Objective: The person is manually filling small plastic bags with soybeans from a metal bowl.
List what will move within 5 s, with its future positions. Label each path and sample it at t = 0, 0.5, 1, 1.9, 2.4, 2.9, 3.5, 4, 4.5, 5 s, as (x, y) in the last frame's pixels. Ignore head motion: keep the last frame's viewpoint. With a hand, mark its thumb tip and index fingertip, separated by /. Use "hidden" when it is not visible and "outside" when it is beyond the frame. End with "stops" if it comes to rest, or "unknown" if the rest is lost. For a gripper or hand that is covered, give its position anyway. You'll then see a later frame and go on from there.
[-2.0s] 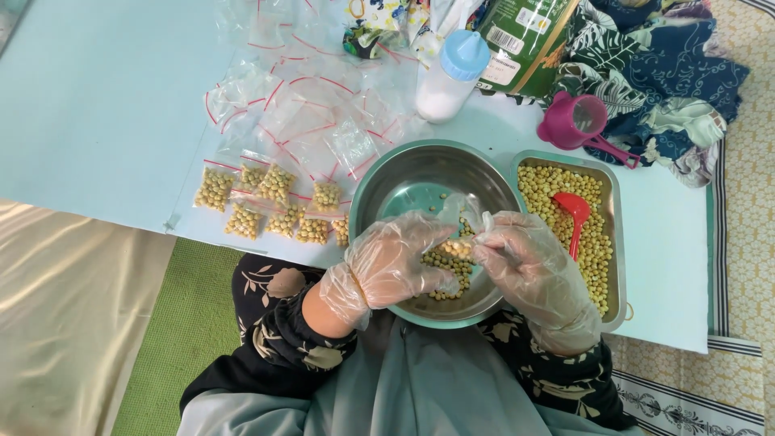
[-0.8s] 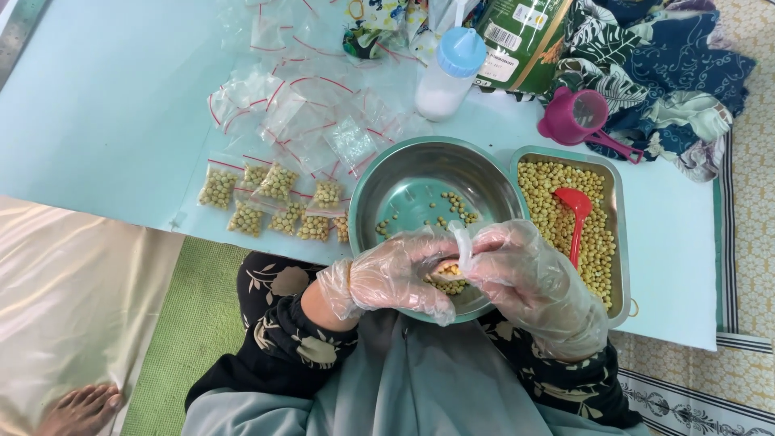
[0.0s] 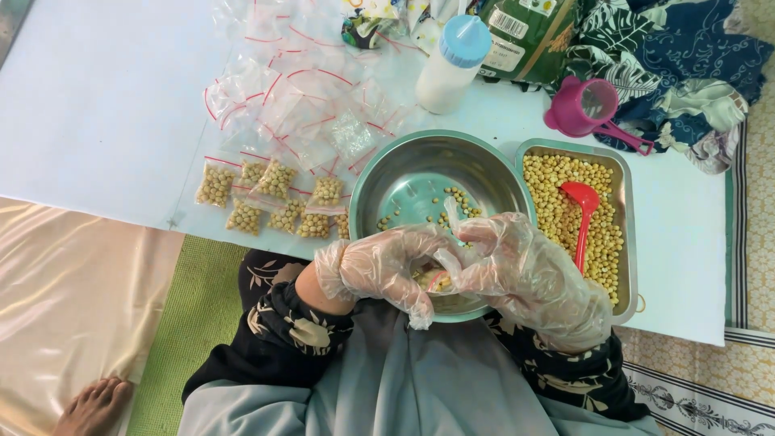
small zip bag of soybeans: (435, 279) (430, 267) (423, 252) (435, 255) (435, 257) (435, 255) (439, 266) (457, 263) (443, 248) (443, 253)
left hand: (430, 326)/(458, 278) (435, 301)/(450, 255) (435, 278)/(440, 230) (441, 275)/(451, 236) (443, 280)/(450, 234) (442, 281)/(448, 239) (448, 296)/(463, 252) (398, 236)/(437, 196) (450, 269)/(451, 230) (436, 249)/(445, 248)
right hand: (484, 286)/(452, 281) (487, 270)/(467, 258) (428, 281)/(438, 253) (494, 264)/(488, 258) (474, 264)/(453, 259) (491, 274)/(475, 261) (463, 272)/(450, 249) (479, 249)/(485, 250) (470, 253)/(475, 253) (455, 257)/(457, 240)

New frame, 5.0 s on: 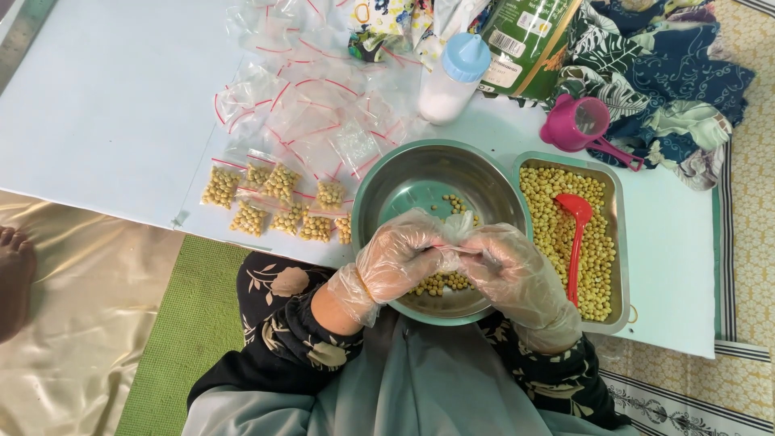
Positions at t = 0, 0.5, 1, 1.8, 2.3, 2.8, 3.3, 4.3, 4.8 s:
small zip bag of soybeans: (448, 258) (442, 266) (444, 264) (449, 271) (445, 272) (448, 256) (440, 267) (437, 283) (436, 293)
left hand: (442, 255)/(450, 253) (431, 252)/(446, 247) (432, 253)/(449, 258) (434, 259)/(451, 255) (427, 256)/(440, 252) (436, 249)/(438, 238) (446, 279)/(452, 248) (422, 279)/(429, 273) (430, 284)/(429, 268)
right hand: (460, 262)/(462, 246) (469, 261)/(469, 254) (461, 262)/(458, 260) (460, 258)/(468, 268) (466, 261)/(479, 274) (467, 256)/(470, 263) (452, 287)/(448, 262) (455, 281)/(450, 276) (442, 293)/(439, 280)

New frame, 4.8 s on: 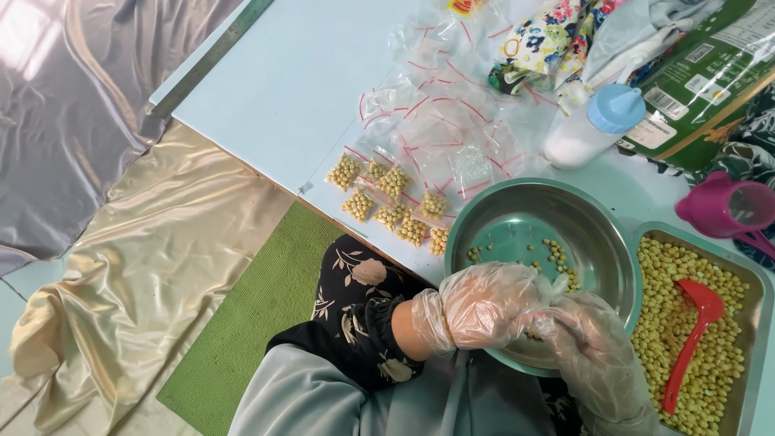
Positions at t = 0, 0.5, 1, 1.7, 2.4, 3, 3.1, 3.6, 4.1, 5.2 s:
small zip bag of soybeans: (536, 327) (540, 329) (546, 327) (551, 325) (465, 228) (446, 210) (438, 213) (439, 227) hidden hidden
left hand: (537, 315)/(541, 299) (538, 319)/(544, 303) (530, 321)/(541, 312) (519, 319)/(533, 306) (442, 229)/(446, 218) (427, 174)/(432, 150) (426, 184)/(428, 170) (439, 215)/(442, 193) (462, 199)/(472, 169) (485, 214)/(486, 162)
right hand: (541, 330)/(541, 316) (553, 336)/(554, 323) (560, 339)/(558, 321) (572, 339)/(566, 321) (495, 238)/(492, 227) (472, 209)/(479, 213) (459, 216)/(470, 218) (444, 226)/(458, 223) (549, 172)/(541, 155) (517, 170)/(521, 164)

